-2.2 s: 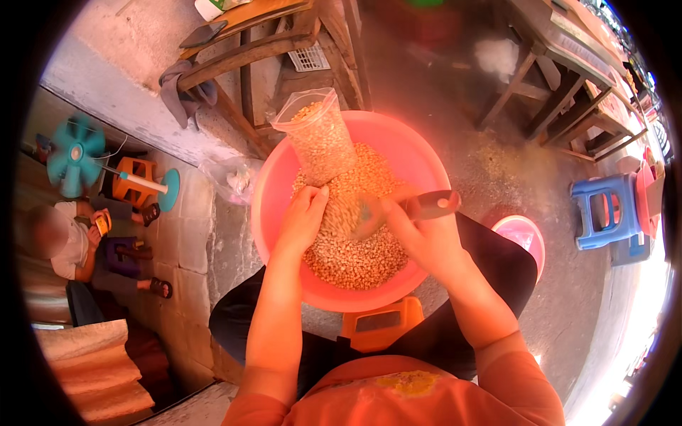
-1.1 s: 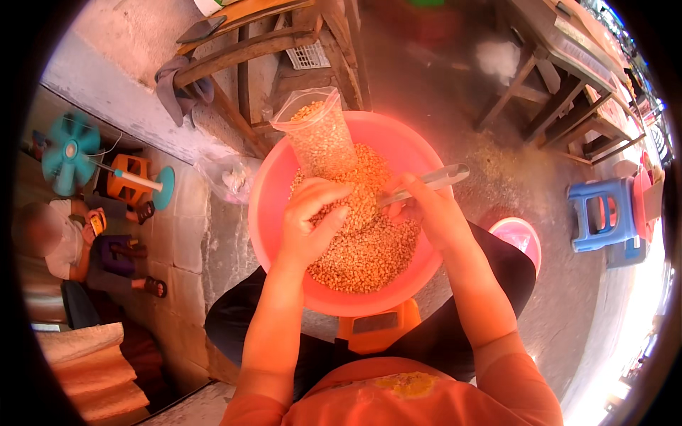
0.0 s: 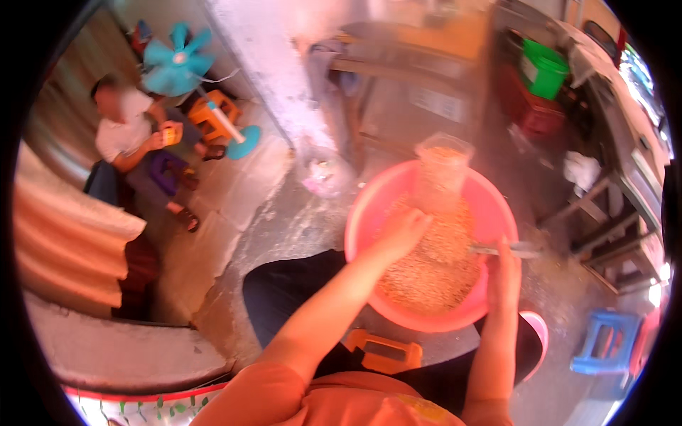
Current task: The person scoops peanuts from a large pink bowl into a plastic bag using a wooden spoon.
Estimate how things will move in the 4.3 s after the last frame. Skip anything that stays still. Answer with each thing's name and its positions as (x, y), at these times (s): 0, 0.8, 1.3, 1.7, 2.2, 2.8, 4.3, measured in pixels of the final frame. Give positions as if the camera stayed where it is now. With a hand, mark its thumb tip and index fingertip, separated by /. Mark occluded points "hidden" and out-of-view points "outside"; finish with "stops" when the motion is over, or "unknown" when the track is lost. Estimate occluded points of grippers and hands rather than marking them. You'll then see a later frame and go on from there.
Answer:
large metal serving spoon: (485, 249) (494, 230) (492, 219) (493, 222) (490, 227) (487, 250) (498, 236)
left hand: (429, 221)/(422, 223) (402, 192)/(400, 189) (401, 184)/(400, 183) (404, 188)/(402, 186) (403, 196)/(397, 190) (420, 209)/(416, 221) (427, 308)/(446, 307)
right hand: (505, 237)/(487, 244) (497, 232)/(481, 232) (490, 219)/(480, 220) (491, 222)/(485, 218) (491, 222)/(478, 221) (503, 241)/(486, 246) (502, 230)/(498, 234)

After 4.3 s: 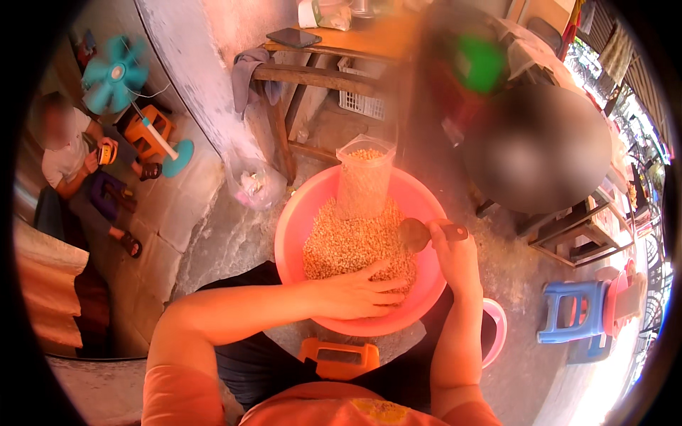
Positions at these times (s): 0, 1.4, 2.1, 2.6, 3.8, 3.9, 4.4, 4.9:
large metal serving spoon: (433, 233) (419, 224) (427, 232) (422, 234) (412, 237) (412, 240) (419, 237) (416, 234)
left hand: (369, 312)/(389, 309) (330, 221)/(335, 223) (333, 216)/(355, 226) (341, 214)/(361, 226) (366, 220)/(380, 226) (333, 210)/(358, 212) (340, 206)/(371, 218) (335, 208)/(358, 214)
right hand: (435, 227)/(433, 230) (420, 225)/(422, 223) (437, 220)/(429, 229) (422, 223)/(412, 235) (407, 229)/(392, 237) (415, 225)/(398, 233) (423, 224)/(408, 228) (420, 220)/(405, 227)

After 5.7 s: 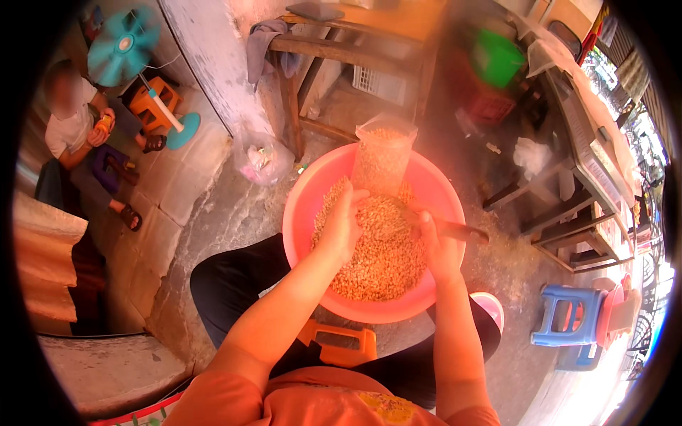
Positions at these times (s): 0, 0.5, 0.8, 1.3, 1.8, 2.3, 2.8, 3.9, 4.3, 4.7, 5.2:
large metal serving spoon: (426, 224) (455, 227) (464, 221) (448, 217) (438, 218) (443, 218) (446, 218) (445, 218) (422, 220) (443, 215) (434, 224)
left hand: (346, 184)/(369, 195) (364, 191)/(381, 202) (399, 281)/(409, 236) (364, 287)/(370, 226) (361, 279)/(369, 224) (366, 258)/(368, 215) (358, 221)/(351, 203) (364, 205)/(356, 194) (369, 205)/(362, 215) (355, 196)/(349, 202) (360, 199)/(356, 208)
right hand: (423, 213)/(415, 209) (466, 212)/(449, 222) (474, 212)/(459, 220) (450, 206)/(451, 208) (433, 207)/(436, 215) (433, 208)/(421, 221) (438, 207)/(433, 210) (444, 206)/(436, 205) (419, 213)/(415, 206) (442, 205)/(441, 200) (431, 213)/(427, 208)

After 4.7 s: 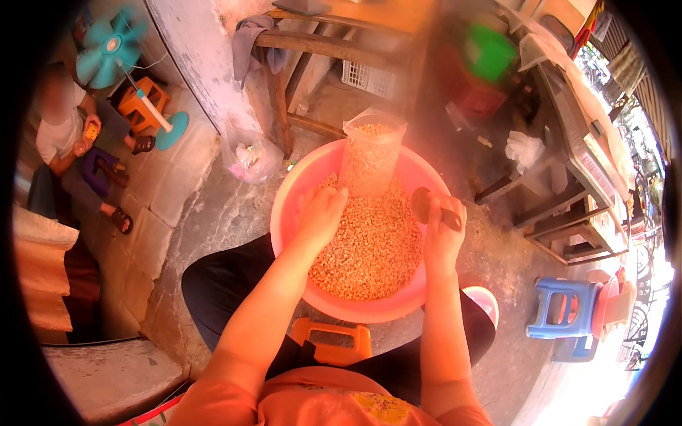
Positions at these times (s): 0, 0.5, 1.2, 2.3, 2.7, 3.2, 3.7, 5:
large metal serving spoon: (435, 211) (426, 221) (433, 212) (453, 210) (424, 229) (410, 248) (421, 246) (417, 242)
left hand: (344, 193)/(339, 199) (350, 196)/(346, 205) (367, 211)/(356, 205) (343, 179)/(350, 192) (351, 185)/(359, 204) (360, 183)/(365, 200) (364, 185)/(369, 200) (368, 185)/(371, 204)
right hand: (434, 201)/(433, 196) (423, 209)/(418, 205) (436, 200)/(424, 205) (456, 203)/(449, 200) (418, 218)/(414, 217) (409, 240)/(404, 234) (417, 235)/(417, 236) (409, 228)/(423, 245)

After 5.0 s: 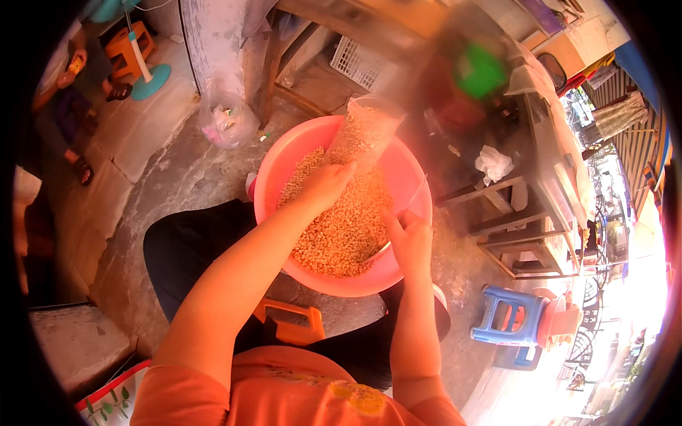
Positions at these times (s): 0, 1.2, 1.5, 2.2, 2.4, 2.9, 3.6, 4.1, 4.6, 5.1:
large metal serving spoon: (394, 226) (374, 219) (372, 228) (397, 241) (374, 229) (404, 241) (355, 237) (400, 232) (405, 218) (385, 213)
left hand: (354, 164)/(350, 184) (350, 168)/(353, 180) (342, 153)/(353, 179) (341, 155)/(354, 178) (343, 155)/(354, 178) (346, 157)/(355, 179) stops
right hand: (390, 211)/(399, 229) (370, 213)/(369, 223) (366, 222)/(363, 236) (386, 239)/(388, 244) (365, 235)/(368, 237) (403, 240)/(403, 242) (355, 237)/(357, 240) (394, 228)/(391, 232) (399, 213)/(403, 214) (385, 218)/(390, 215)

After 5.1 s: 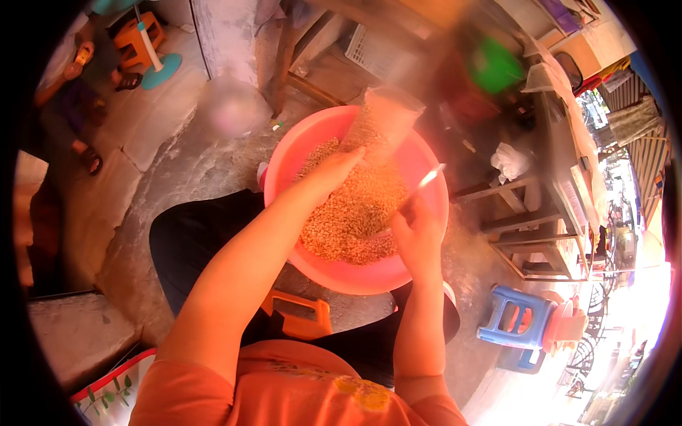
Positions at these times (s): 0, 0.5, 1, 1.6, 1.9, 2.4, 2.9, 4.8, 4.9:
large metal serving spoon: (400, 209) (412, 230) (448, 195) (448, 186) (420, 192) (435, 192) (437, 196) (423, 209) (434, 196)
right hand: (400, 215)/(405, 211) (423, 222)/(426, 216) (445, 195)/(445, 193) (446, 183)/(440, 181) (420, 193)/(418, 188) (436, 189)/(437, 187) (435, 192)/(430, 191) (426, 201)/(419, 201) (433, 194)/(428, 194)

